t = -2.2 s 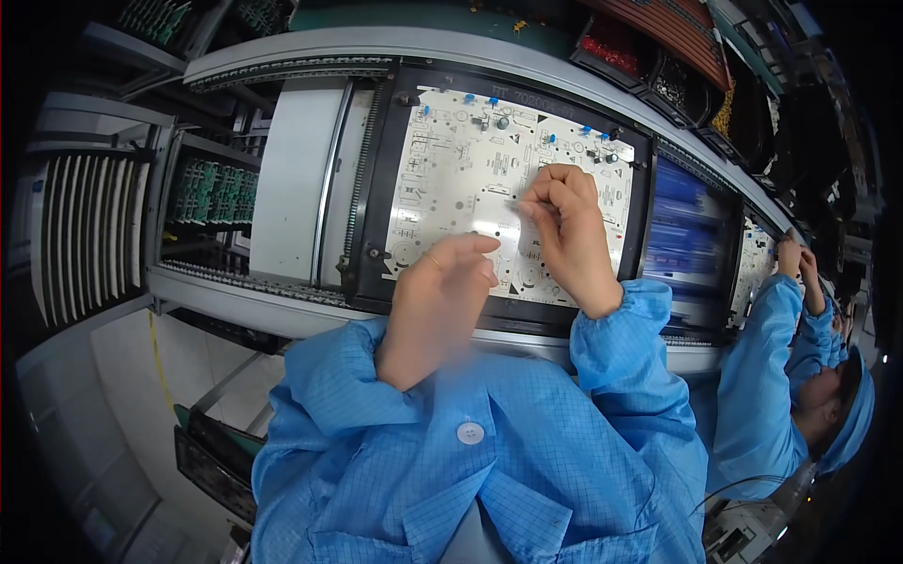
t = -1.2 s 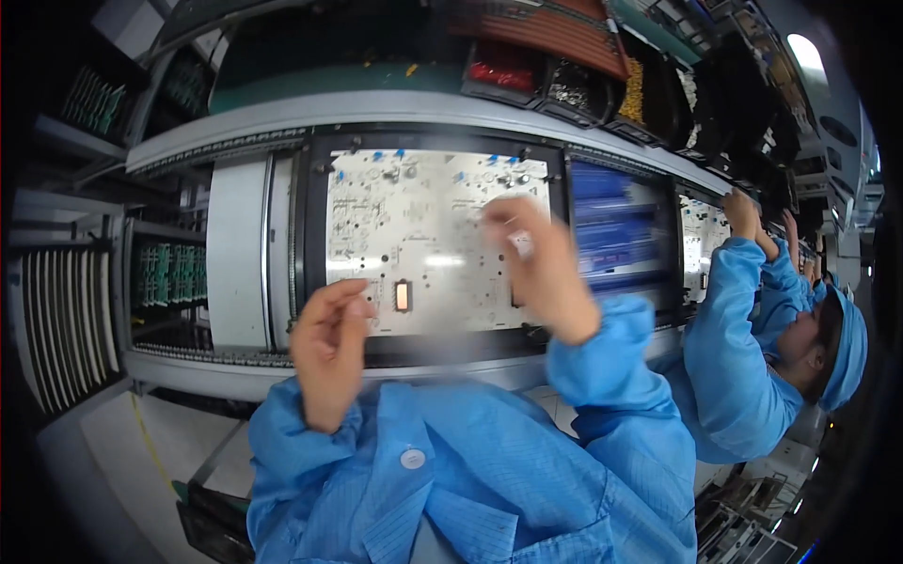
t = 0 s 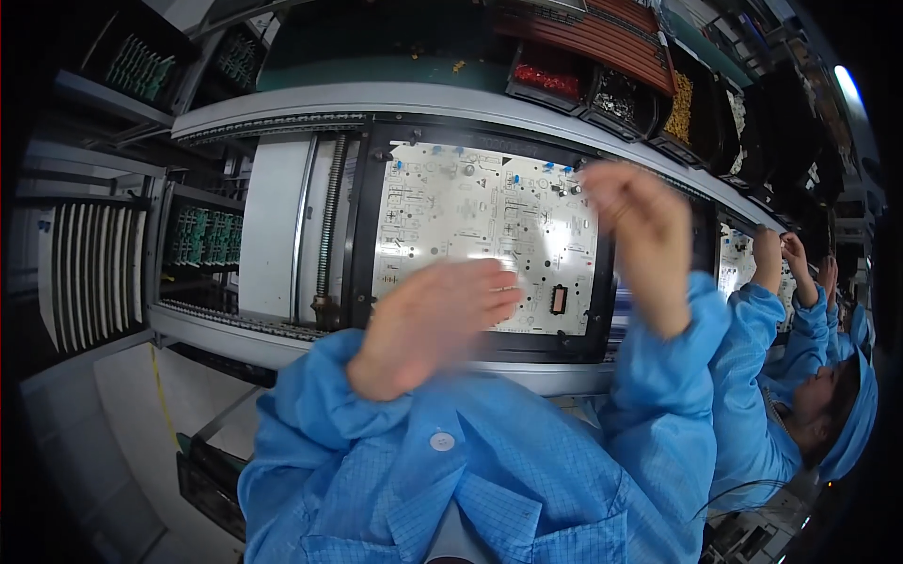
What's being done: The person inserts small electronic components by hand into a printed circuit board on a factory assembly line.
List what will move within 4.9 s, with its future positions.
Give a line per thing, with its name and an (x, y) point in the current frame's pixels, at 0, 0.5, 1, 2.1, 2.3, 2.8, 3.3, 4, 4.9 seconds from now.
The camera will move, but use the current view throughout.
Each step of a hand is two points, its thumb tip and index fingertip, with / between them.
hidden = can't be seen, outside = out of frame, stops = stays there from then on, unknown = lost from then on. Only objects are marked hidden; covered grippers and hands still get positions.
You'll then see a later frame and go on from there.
bunch of small yellow capacitors: (581, 175) (495, 298) hidden hidden hidden hidden hidden (395, 192) hidden
left hand: (440, 256)/(497, 263) (486, 264)/(525, 267) (408, 250)/(429, 250) (416, 188)/(417, 184) (430, 189)/(427, 181) (441, 184)/(441, 181) (447, 193)/(451, 186) (380, 167)/(410, 164) (423, 209)/(470, 225)
right hand: (596, 190)/(579, 173) (565, 257)/(554, 244) (609, 196)/(597, 204) (566, 208)/(566, 201) (580, 208)/(578, 197) (633, 241)/(628, 222) (604, 252)/(602, 241) (578, 235)/(580, 222) (473, 281)/(463, 260)

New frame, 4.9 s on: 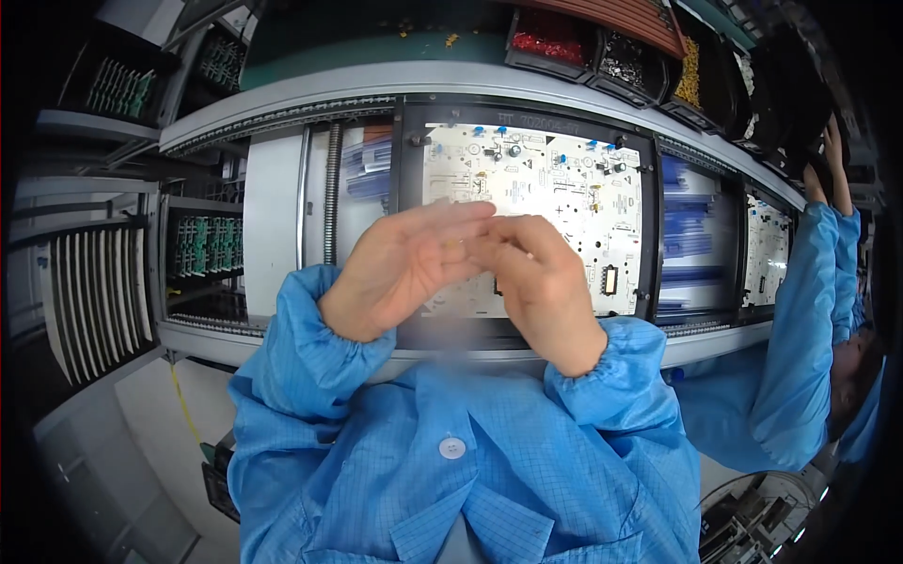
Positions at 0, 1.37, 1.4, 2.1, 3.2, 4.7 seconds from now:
black board carrier tray: (220, 484) hidden hidden hidden (282, 507) (414, 226)
left hand: (435, 197)/(486, 209) (444, 34)/(449, 29) (449, 28)/(451, 24) (458, 29)/(479, 19) (334, 533)/(343, 532) (277, 219)/(278, 232)
right hand: (497, 271)/(484, 250) (616, 210)/(615, 216) (617, 210)/(616, 216) (627, 210)/(633, 204) (326, 400)/(316, 395) (563, 172)/(545, 165)

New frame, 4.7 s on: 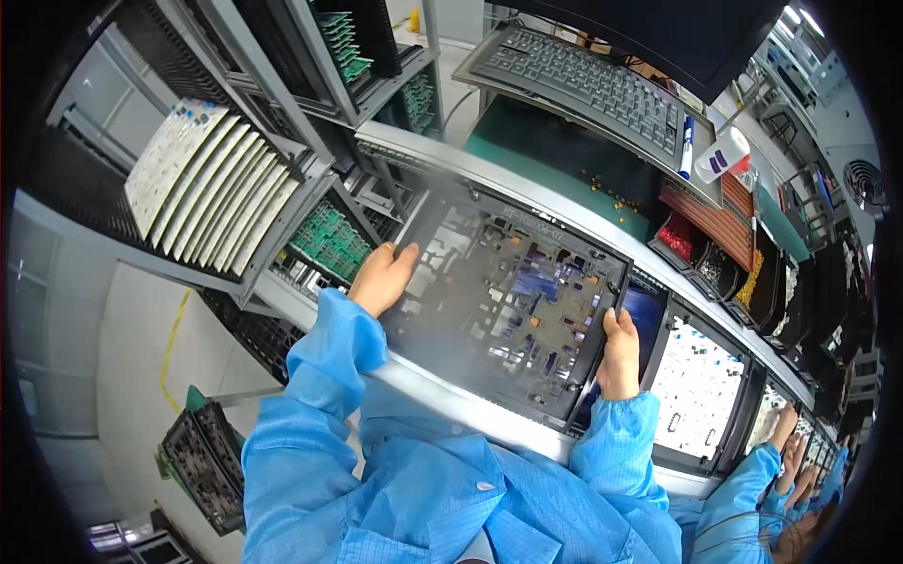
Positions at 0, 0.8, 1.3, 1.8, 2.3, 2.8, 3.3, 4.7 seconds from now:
white printed circuit board: (167, 162) (167, 162) (182, 142) (227, 196) (550, 318) (517, 303) stops
left hand: (412, 246)/(399, 255) (180, 200)/(159, 187) (171, 205)/(162, 198) (275, 326)/(262, 304) (343, 353)/(346, 326) (366, 339)/(372, 317) (461, 219)/(472, 190) (480, 223)/(486, 190)
right hand: (608, 307)/(599, 299) (635, 305)/(654, 277) (312, 279)/(305, 253) (301, 233)/(296, 205) (640, 357)/(647, 329) (600, 339)/(611, 323) (631, 297)/(631, 281) (616, 277)/(626, 265)

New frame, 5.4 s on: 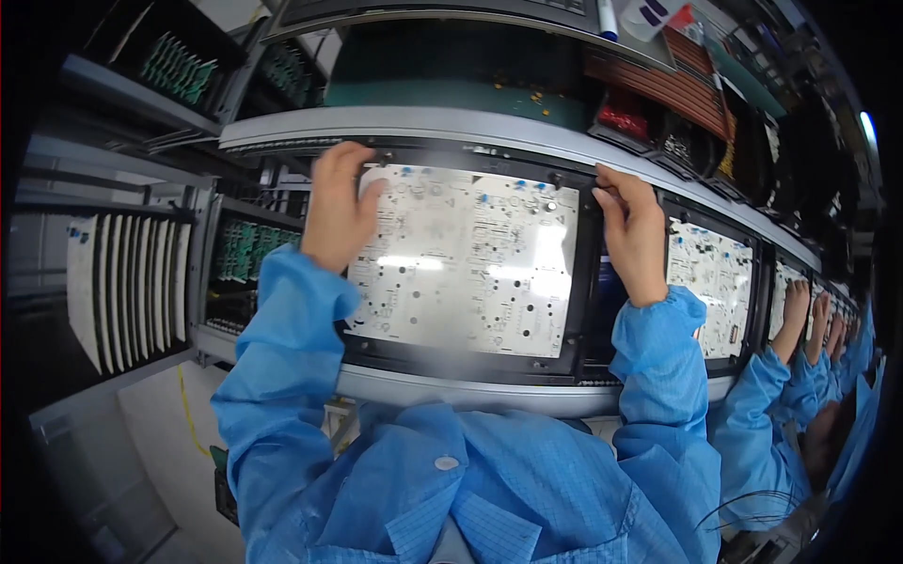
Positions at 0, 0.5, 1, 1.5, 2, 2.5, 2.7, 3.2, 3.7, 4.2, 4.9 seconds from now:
small black and copper transformer: hidden hidden hidden hidden hidden hidden hidden hidden (469, 74) (430, 311) (432, 308)
small black and copper transformer: hidden hidden hidden hidden hidden hidden hidden hidden (521, 84) (609, 311) (607, 323)
left hand: (375, 180)/(369, 156) (368, 179)/(372, 171) (321, 290)/(333, 271) (342, 326)/(351, 314) (392, 352)/(389, 334) (383, 305)/(369, 284) (389, 109)/(389, 81) (440, 46)/(441, 24) (455, 85)/(463, 60) (419, 326)/(439, 309) (418, 323)/(437, 309)
right hand: (601, 198)/(601, 174) (602, 222)/(597, 210) (589, 320)/(597, 301) (576, 340)/(571, 331) (578, 365)/(569, 351) (542, 115)/(531, 80) (496, 51)/(505, 31) (536, 43)/(539, 28) (519, 96)/(531, 75) (600, 330)/(617, 301) (599, 343)/(614, 309)

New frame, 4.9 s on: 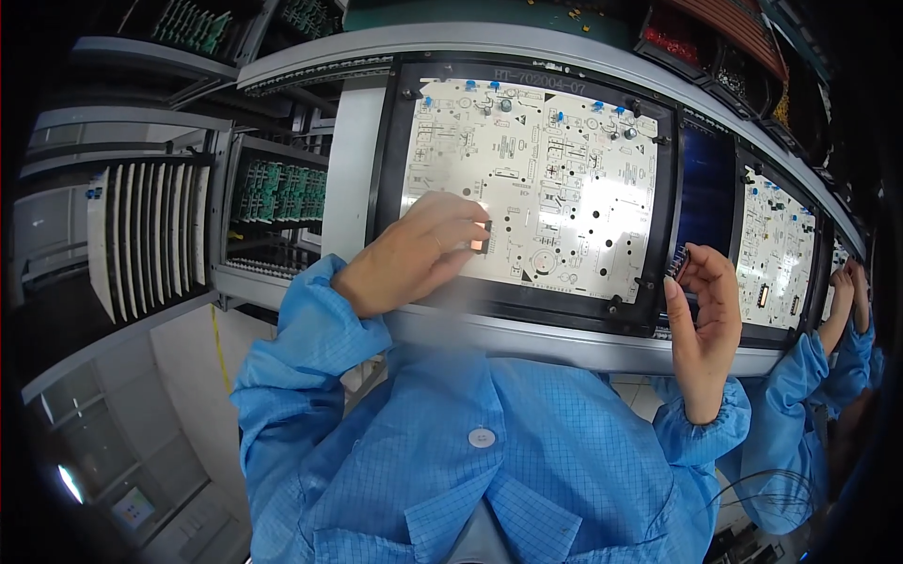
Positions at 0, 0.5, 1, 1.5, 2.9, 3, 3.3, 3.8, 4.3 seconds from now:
small black and copper transformer: (677, 264) (623, 269) (607, 258) stops
left hand: (463, 256)/(486, 238) (459, 289)/(476, 248) (387, 240)/(393, 215) (365, 228)/(367, 197) (747, 68)/(753, 64) (747, 61)/(753, 56) (751, 41)/(753, 37) stops
right hand: (669, 287)/(686, 248) (626, 289)/(632, 248) (614, 279)/(618, 253) (626, 283)/(627, 257) (679, 40)/(677, 46) (681, 38)/(678, 44) (683, 45)/(678, 49) (697, 57)/(698, 67) (711, 60)/(715, 68)

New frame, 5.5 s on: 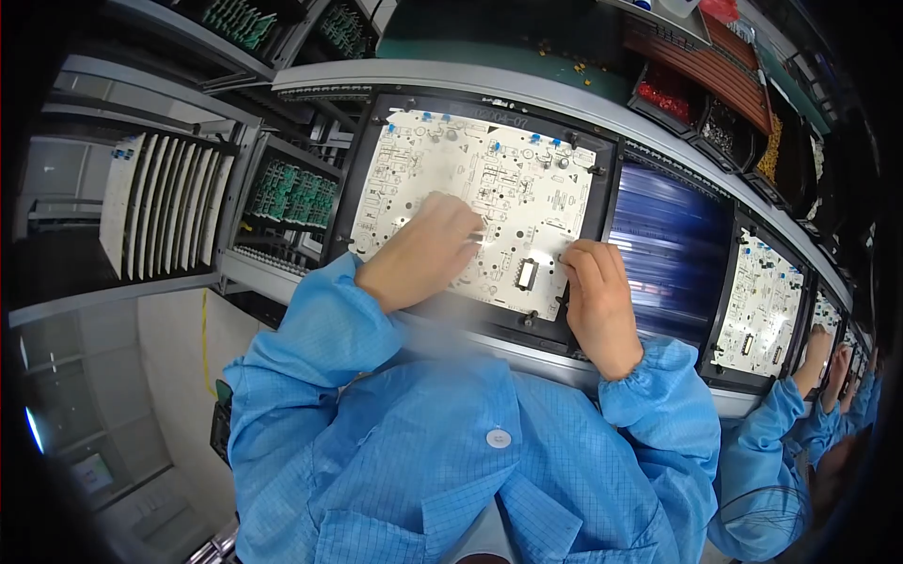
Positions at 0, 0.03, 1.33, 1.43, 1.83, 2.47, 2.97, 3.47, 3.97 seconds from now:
left hand: (469, 249)/(477, 234) (470, 248)/(477, 233) (531, 165)/(537, 154) (530, 166)/(537, 155) (530, 166)/(538, 156) (534, 167)/(539, 157) (535, 169)/(540, 157) (538, 169)/(539, 160) (510, 166)/(529, 147)
right hand: (578, 278)/(568, 258) (578, 276)/(570, 258) (624, 266)/(625, 256) (625, 267)/(626, 254) (625, 262)/(627, 249) (627, 257)/(632, 244) (624, 255)/(630, 244) (624, 253)/(630, 242) (622, 240)/(629, 227)

